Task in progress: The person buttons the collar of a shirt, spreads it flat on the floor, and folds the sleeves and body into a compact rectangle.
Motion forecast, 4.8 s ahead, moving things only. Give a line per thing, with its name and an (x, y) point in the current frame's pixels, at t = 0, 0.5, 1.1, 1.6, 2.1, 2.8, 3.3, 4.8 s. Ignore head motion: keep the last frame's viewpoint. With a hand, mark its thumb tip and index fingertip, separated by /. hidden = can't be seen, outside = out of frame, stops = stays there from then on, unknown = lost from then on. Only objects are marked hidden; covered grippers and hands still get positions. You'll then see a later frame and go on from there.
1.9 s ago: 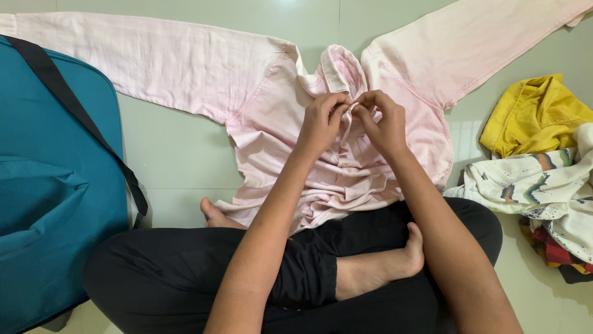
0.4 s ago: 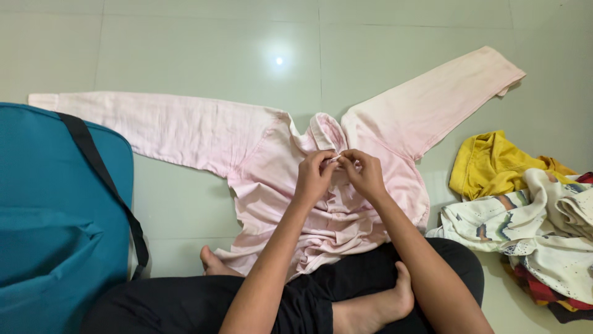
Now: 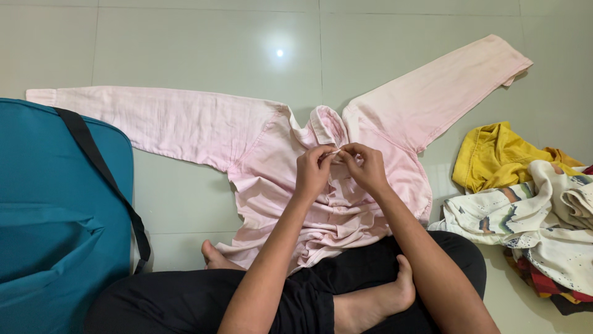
pale pink long-sleeved shirt: (334, 190) (333, 192) (332, 191) (332, 188) (333, 170) (330, 140) (330, 116) (330, 133)
left hand: (333, 156)/(336, 151) (330, 154)/(333, 146) (331, 150)/(332, 141) (285, 130)/(280, 120) (284, 129)/(262, 105) (296, 82)/(267, 35) (297, 50)/(269, 7) (239, 186)/(225, 183)
right hand: (342, 153)/(341, 150) (340, 152)/(340, 149) (340, 150)/(340, 149) (385, 133)/(384, 122) (392, 133)/(417, 117) (398, 72)/(421, 61) (395, 45)/(419, 34) (421, 192)/(427, 185)

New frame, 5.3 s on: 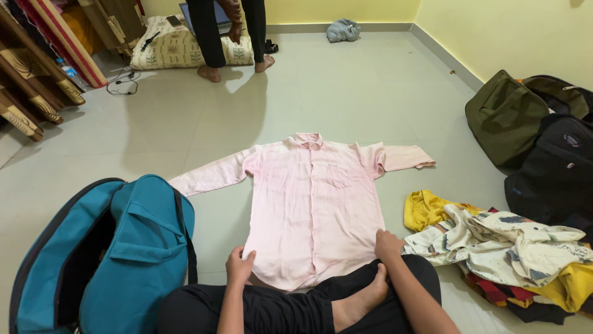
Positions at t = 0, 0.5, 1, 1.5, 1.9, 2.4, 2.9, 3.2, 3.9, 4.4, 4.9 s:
pale pink long-sleeved shirt: (313, 206) (315, 215) (310, 207) (303, 217) (290, 199) (339, 157) (346, 146) (338, 163) (308, 140) (302, 157) (293, 203)
left hand: (254, 251)/(246, 248) (261, 254)/(258, 254) (266, 253)/(254, 240) (279, 258)/(269, 252) (260, 246)/(261, 252) (233, 148)/(222, 131) (147, 62)/(150, 51) (62, 49)/(79, 45) (164, 61)/(165, 57) (188, 181)/(194, 171) (227, 247)/(221, 235)
right hand: (380, 241)/(380, 237) (273, 283)/(280, 248) (260, 240)/(265, 242) (236, 191)/(233, 196) (319, 122)/(307, 123) (507, 55)/(484, 49) outside (512, 51)/(491, 54) unknown

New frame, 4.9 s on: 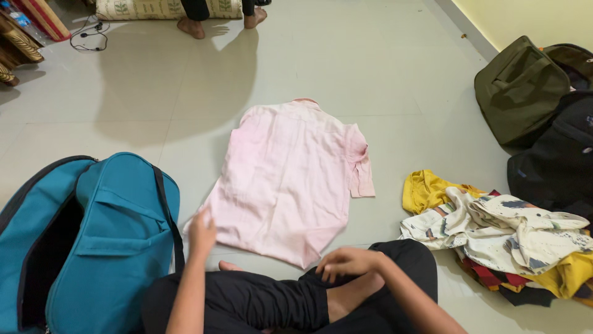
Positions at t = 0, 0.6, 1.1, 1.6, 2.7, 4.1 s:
pale pink long-sleeved shirt: (287, 176) (286, 169) (283, 165) (286, 171) (272, 178) (270, 180)
left hand: (214, 220)/(208, 207) (224, 211)/(199, 199) (249, 210)/(236, 196) (259, 239)/(262, 233) (243, 240)/(237, 226) (243, 235)/(232, 221)
right hand: (330, 261)/(322, 263) (366, 188)/(376, 191) (465, 207)/(473, 204) (492, 248)/(483, 241) (441, 290)/(440, 273) (374, 218)/(376, 213)

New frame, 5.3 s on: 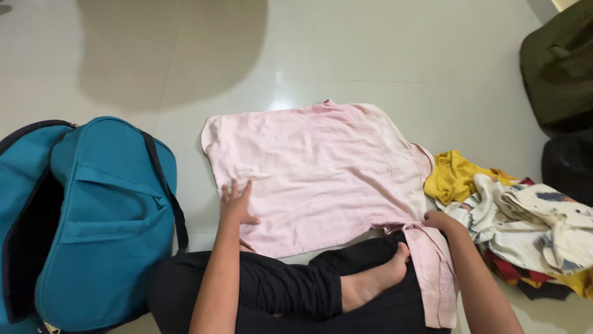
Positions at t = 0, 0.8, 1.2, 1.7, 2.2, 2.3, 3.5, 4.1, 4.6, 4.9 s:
pale pink long-sleeved shirt: (315, 176) (312, 167) (317, 170) (321, 173) (317, 177) (316, 177) (307, 179) (316, 193) (301, 193) (306, 191)
left hand: (258, 226)/(251, 181) (222, 192)/(215, 186) (242, 217)/(233, 212) (221, 231)/(216, 217) (213, 238)/(200, 216) (219, 228)/(202, 209) (229, 117)/(227, 110) (218, 212)/(215, 199) (220, 188)/(214, 173) (220, 198)/(215, 174)
right hand: (416, 222)/(420, 218) (405, 207)/(416, 210) (407, 211)/(417, 213) (420, 211)/(425, 208) (415, 219)/(423, 212) (415, 217)/(424, 202) (381, 117)/(387, 115) (414, 207)/(406, 202) (282, 145)/(285, 138) (288, 132)/(291, 130)

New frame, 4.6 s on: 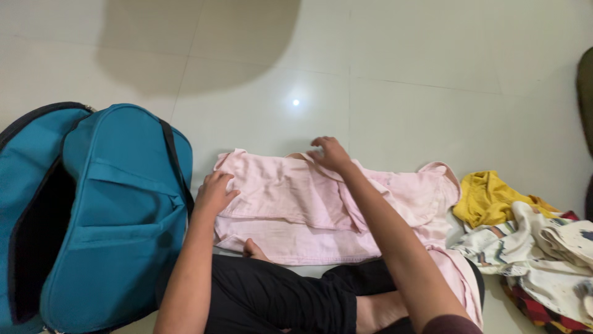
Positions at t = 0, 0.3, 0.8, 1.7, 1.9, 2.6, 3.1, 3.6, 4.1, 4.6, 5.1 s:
pale pink long-sleeved shirt: (324, 206) (329, 204) (332, 198) (338, 196) (339, 195) (340, 201) (338, 180) (341, 179) (343, 180) (349, 189) (350, 192)
left hand: (239, 194)/(233, 177) (238, 203)/(234, 178) (236, 201)/(231, 174) (245, 190)/(234, 175) (256, 215)/(251, 193) (253, 147)/(249, 143) (279, 143)/(276, 125) (250, 212)/(238, 177) (243, 247)/(239, 205) (249, 237)/(251, 226) (247, 237)/(249, 231)
right hand: (308, 153)/(311, 145) (314, 138)/(316, 135) (451, 101)/(451, 104) (383, 82)/(373, 67) (420, 145)/(419, 131) (399, 144)/(405, 143) (424, 143)/(429, 132) (452, 218)/(462, 213) (435, 229)/(456, 228) (454, 239)/(459, 233) (442, 241)/(463, 240)

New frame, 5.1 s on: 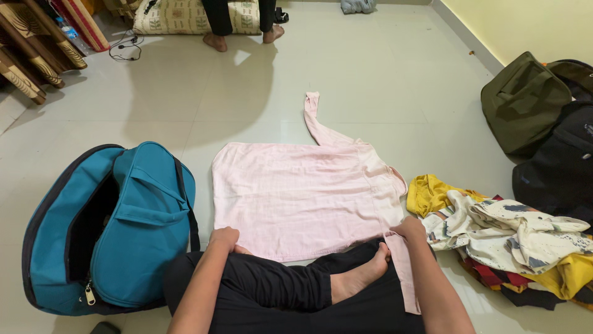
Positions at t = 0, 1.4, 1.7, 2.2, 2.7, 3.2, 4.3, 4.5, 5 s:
pale pink long-sleeved shirt: (308, 197) (306, 187) (306, 188) (306, 190) (301, 192) (305, 194) (301, 178) (301, 177) (306, 179)
left hand: (227, 246)/(229, 243) (225, 229)/(219, 230) (224, 230)/(219, 230) (224, 232)/(220, 233) (221, 238)/(218, 238) (224, 240)/(222, 239) (217, 197)/(216, 196) (221, 199)/(221, 196) (244, 220)/(245, 206)
right hand: (387, 227)/(405, 225) (397, 216)/(399, 200) (414, 212)/(408, 204) (413, 244)/(432, 239) (408, 224)/(420, 221) (394, 226)/(405, 228) (386, 171)/(390, 174) (383, 170)/(390, 173) (327, 213)/(332, 198)

